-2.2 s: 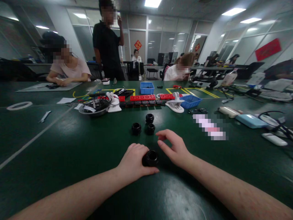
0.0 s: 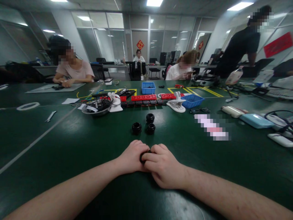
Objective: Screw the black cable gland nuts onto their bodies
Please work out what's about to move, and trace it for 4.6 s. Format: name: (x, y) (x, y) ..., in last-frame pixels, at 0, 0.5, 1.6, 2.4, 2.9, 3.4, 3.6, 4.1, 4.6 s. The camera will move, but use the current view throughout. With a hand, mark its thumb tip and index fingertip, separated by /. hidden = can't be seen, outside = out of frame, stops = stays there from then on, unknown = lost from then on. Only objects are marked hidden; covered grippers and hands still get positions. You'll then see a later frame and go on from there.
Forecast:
black cable gland nut: (146, 156) (146, 156) (147, 154) (151, 155) (147, 159) (150, 155) (152, 155) (150, 156) (148, 159)
right hand: (151, 169)/(147, 170) (154, 170)/(144, 163) (153, 162)/(151, 171) (148, 158)/(151, 152) (154, 156)/(143, 159) (153, 153)/(148, 145) (147, 163)/(148, 147) (151, 161)/(145, 154) (156, 160)/(146, 163)

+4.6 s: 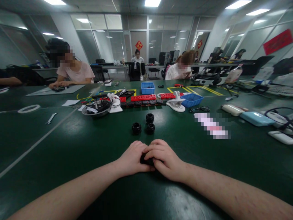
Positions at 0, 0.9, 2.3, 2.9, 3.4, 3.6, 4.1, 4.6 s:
black cable gland nut: (148, 159) (150, 157) (150, 157) (147, 153) (153, 154) (153, 154) (151, 155) (148, 159)
right hand: (155, 160)/(146, 163) (151, 160)/(145, 155) (152, 160)/(147, 156) (155, 168)/(151, 169) (149, 165)/(149, 146) (148, 163)/(149, 149) (148, 160)/(149, 153) (157, 164)/(148, 164)

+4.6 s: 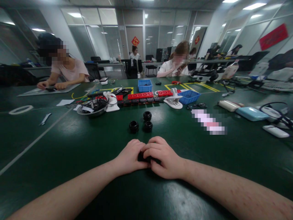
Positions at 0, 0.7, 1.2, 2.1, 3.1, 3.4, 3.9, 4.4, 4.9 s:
black cable gland nut: (146, 157) (151, 152) (152, 157) (149, 159) (151, 161) (150, 161) (151, 161) (151, 161) (151, 165)
black cable gland body: (141, 159) (151, 157) (153, 161) (152, 163) (154, 164) (153, 165) (154, 165) (154, 164) (153, 168)
left hand: (150, 164)/(146, 157) (151, 158)/(146, 135) (146, 162)/(158, 154) (154, 169)/(156, 155) (158, 175)/(149, 156) (149, 162)/(156, 153) (150, 167)/(151, 158) (156, 167)/(151, 154) (147, 170)/(158, 161)
right hand: (154, 162)/(146, 162) (155, 141)/(149, 136) (155, 170)/(144, 151) (153, 174)/(145, 159) (156, 176)/(146, 160) (157, 175)/(142, 158) (155, 178)/(150, 159) (154, 178)/(145, 160) (152, 177)/(146, 163)

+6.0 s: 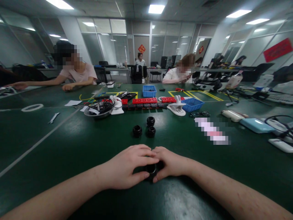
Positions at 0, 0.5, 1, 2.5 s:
left hand: (148, 174)/(162, 164) (151, 181)/(156, 164) (157, 183)/(152, 161) (153, 173)/(159, 162)
right hand: (153, 184)/(144, 165) (153, 184)/(151, 170) (154, 183)/(148, 167) (153, 183)/(147, 167)

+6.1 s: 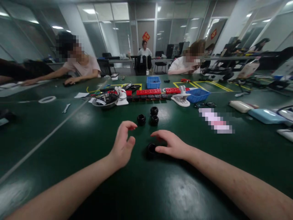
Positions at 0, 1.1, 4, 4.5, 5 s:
black cable gland nut: (152, 149) (159, 138) (163, 139) stops
left hand: (139, 137)/(139, 129) (153, 160)/(152, 147) outside outside (159, 159)/(165, 142)
right hand: (153, 149)/(150, 136) (156, 144)/(156, 132) unknown

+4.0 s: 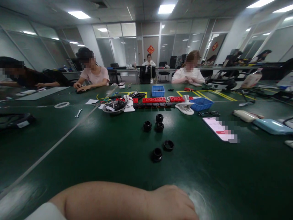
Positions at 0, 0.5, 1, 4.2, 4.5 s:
black cable gland body: (157, 155) (157, 155) (159, 157) (97, 122) (98, 123)
left hand: outside outside (166, 164)/(171, 149) (105, 119)/(103, 117) (106, 121)/(93, 115)

